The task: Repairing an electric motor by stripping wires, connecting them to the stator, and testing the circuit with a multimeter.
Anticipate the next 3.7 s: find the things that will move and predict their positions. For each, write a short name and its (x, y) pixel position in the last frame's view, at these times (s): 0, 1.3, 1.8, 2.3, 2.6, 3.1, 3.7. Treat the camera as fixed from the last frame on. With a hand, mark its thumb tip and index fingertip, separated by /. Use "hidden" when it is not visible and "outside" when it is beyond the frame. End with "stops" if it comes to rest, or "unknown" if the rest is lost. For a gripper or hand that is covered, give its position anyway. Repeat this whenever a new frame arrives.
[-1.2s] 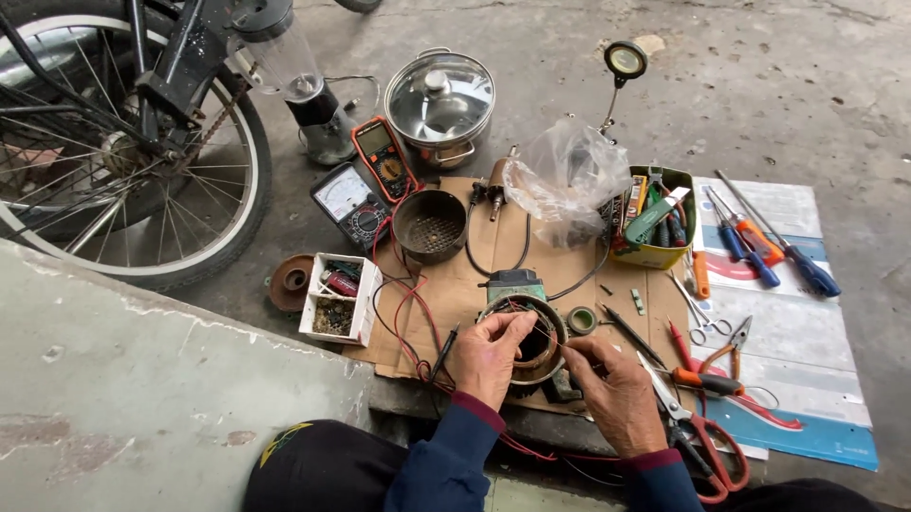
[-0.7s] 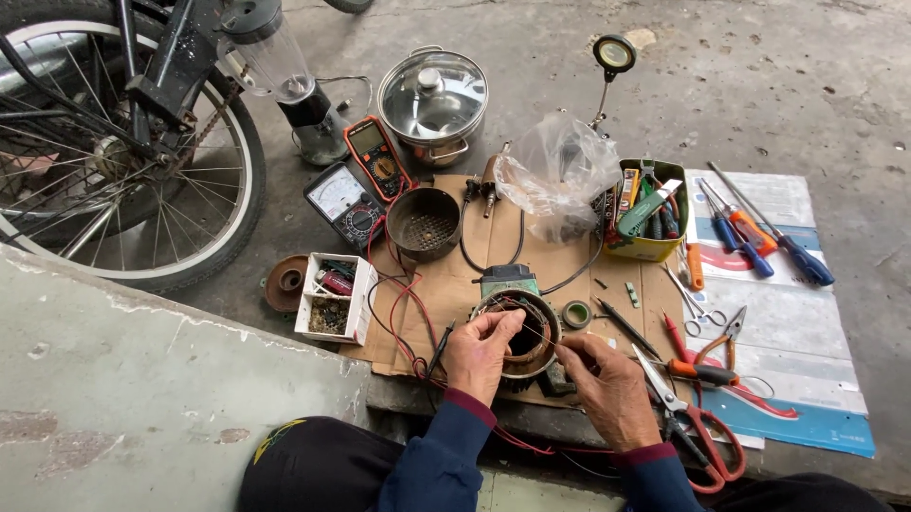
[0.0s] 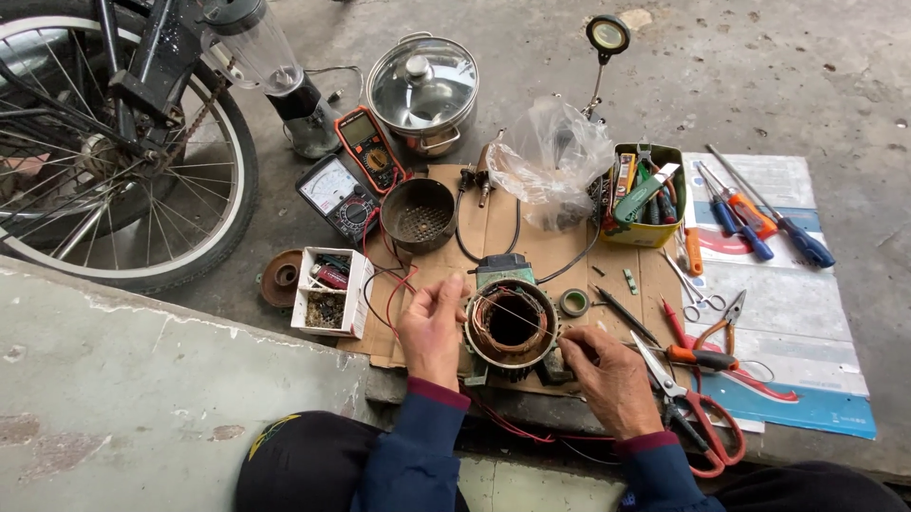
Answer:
thin copper wire strand: (505, 309) (486, 302) (423, 204) (421, 203) (423, 202) (376, 189) (377, 202)
small white and gold lighter: hidden hidden hidden (593, 324) (596, 323) (663, 309) (691, 302)
left hand: (457, 277)/(460, 285) (395, 269)/(407, 275) (409, 167)/(409, 188) (413, 172)/(411, 194) (413, 173)/(411, 194) (344, 152)/(349, 174) (306, 160)/(313, 180)
right hand: (562, 344)/(560, 344) (582, 341)/(581, 345) (604, 331)/(595, 316) (600, 324)/(605, 313) (587, 323)/(600, 317) (647, 308)/(652, 309) (702, 302)/(693, 299)

